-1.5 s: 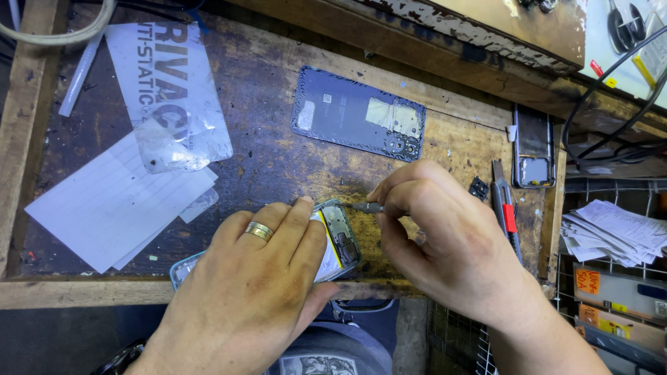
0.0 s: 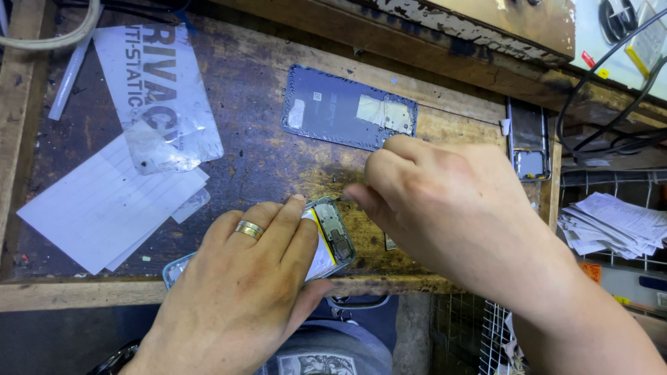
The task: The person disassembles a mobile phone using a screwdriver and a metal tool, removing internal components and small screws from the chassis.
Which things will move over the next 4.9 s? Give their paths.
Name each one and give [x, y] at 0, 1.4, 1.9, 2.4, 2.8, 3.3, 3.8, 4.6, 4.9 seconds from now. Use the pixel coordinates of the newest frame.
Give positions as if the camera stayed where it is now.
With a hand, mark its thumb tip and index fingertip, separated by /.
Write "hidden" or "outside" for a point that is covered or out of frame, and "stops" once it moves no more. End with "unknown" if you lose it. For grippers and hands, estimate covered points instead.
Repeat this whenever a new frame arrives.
silver precision screwdriver: hidden hidden hidden [393, 261] [391, 266] [434, 203] [462, 270] [460, 278] [462, 276]
left hand: [329, 293]/[305, 228] [326, 287]/[307, 221] [330, 290]/[311, 219] [332, 228]/[327, 210] [331, 228]/[327, 220] [310, 250]/[314, 253] [328, 297]/[339, 308] [324, 298]/[336, 299] [322, 299]/[332, 297]
right hand: [362, 205]/[390, 194] [415, 148]/[406, 141] [337, 184]/[342, 176] [340, 211]/[335, 212] [342, 213]/[328, 213] [445, 213]/[467, 114] [475, 277]/[551, 204] [475, 286]/[542, 215] [475, 286]/[542, 215]

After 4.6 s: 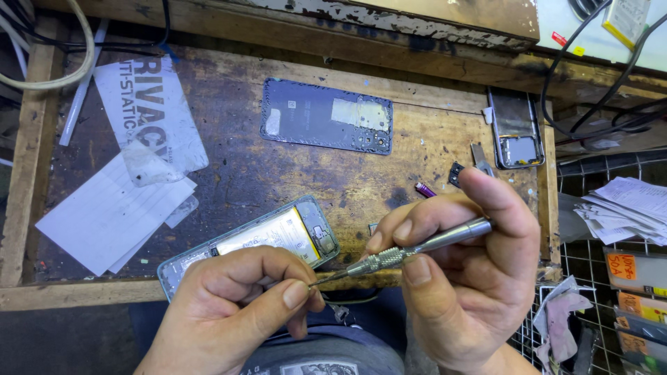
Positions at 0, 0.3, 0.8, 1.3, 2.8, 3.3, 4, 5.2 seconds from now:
silver precision screwdriver: [401, 254] [403, 252] [396, 226] [368, 217] hidden hidden hidden [352, 184]
left hand: [294, 288]/[311, 290] [295, 289]/[308, 288] [306, 267]/[300, 257] [300, 250]/[300, 242] [306, 268]/[303, 200] [305, 271]/[292, 202] [304, 270]/[291, 203] [305, 267]/[296, 215]
right hand: [414, 260]/[473, 187] [414, 260]/[473, 187] [403, 229]/[456, 153] [360, 223]/[398, 152] [328, 234]/[355, 226] [344, 247]/[354, 240] [342, 241]/[346, 234] [359, 198]/[366, 186]

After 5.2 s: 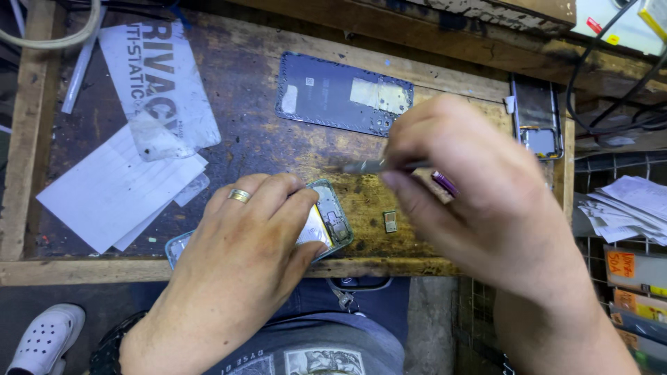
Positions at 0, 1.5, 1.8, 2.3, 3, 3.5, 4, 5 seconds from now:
silver precision screwdriver: [379, 166] [404, 147] [403, 148] [400, 151] [405, 146] [415, 147] [365, 189] hidden
left hand: [318, 251]/[310, 197] [316, 226]/[313, 223] [311, 219]/[309, 217] [314, 213]/[314, 208] [334, 226]/[313, 212] [315, 267]/[300, 183] [308, 275]/[294, 184] [306, 272]/[293, 183]
right hand: [385, 180]/[396, 167] [404, 154]/[418, 153] [401, 155]/[418, 154] [398, 158]/[414, 153] [407, 152]/[429, 153] [409, 157]/[463, 103] [359, 206]/[388, 162] [357, 223]/[351, 202]

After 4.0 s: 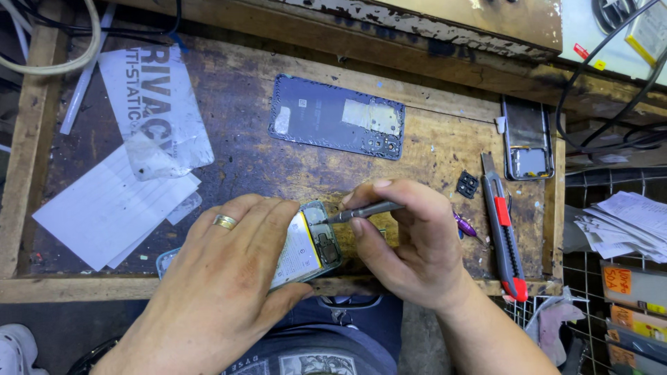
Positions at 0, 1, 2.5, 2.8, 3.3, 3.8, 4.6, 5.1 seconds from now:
silver precision screwdriver: [360, 213] hidden hidden [316, 209] [314, 208] [315, 206] [315, 207] hidden
right hand: [355, 228]/[381, 188] [351, 246]/[345, 227] [325, 235]/[339, 222] [330, 225]/[328, 209] [328, 227]/[325, 208] [327, 224]/[325, 208] [331, 225]/[327, 206] [328, 223]/[346, 220]

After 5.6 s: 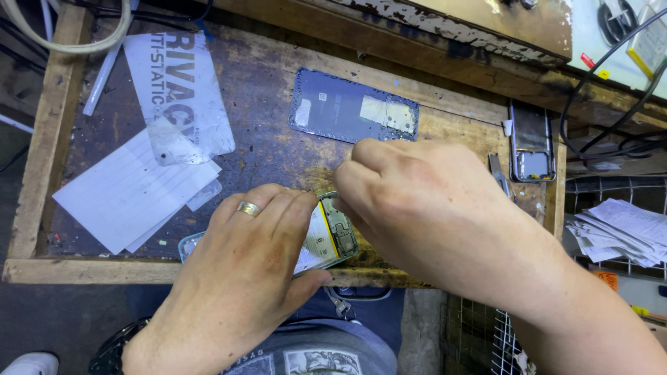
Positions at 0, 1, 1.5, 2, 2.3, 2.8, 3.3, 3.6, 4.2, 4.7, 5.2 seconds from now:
right hand: [357, 200]/[371, 197] [345, 197]/[355, 184] [330, 190]/[349, 174] [373, 196]/[383, 189] [356, 193]/[369, 182] [347, 199]/[355, 185] [346, 188]/[363, 181] [344, 187]/[364, 178] [358, 196]/[357, 184] [354, 198]/[364, 188] [368, 203]/[367, 192]

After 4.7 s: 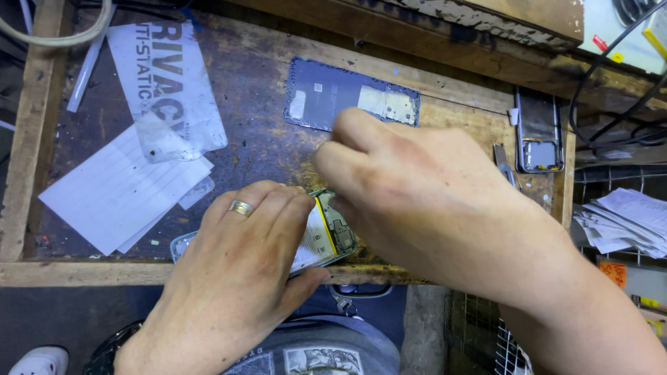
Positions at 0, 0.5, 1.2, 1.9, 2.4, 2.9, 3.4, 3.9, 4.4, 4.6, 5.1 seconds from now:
silver precision screwdriver: hidden hidden hidden hidden hidden hidden [392, 161] [352, 175] [362, 212] [357, 214] [355, 214]
opened phone with exposed battery: [265, 236] [267, 239] [267, 235] [268, 238] [268, 236] [265, 234] [262, 238] [262, 250] stops
left hand: [317, 277]/[304, 203] [321, 277]/[305, 205] [321, 275]/[306, 204] [323, 276]/[308, 209] [323, 276]/[309, 213] [320, 277]/[305, 214] [316, 280]/[305, 215] [280, 302]/[275, 207] [272, 301]/[266, 212] [268, 302]/[263, 216] [269, 304]/[262, 216]
right hand: [350, 195]/[360, 185] [364, 200]/[363, 188] [353, 189]/[362, 179] [362, 196]/[365, 191] [363, 193]/[363, 181] [351, 188]/[356, 175] [396, 173]/[405, 160] [355, 187]/[364, 180] [381, 235]/[371, 213] [374, 238]/[367, 216] [376, 241]/[367, 216]

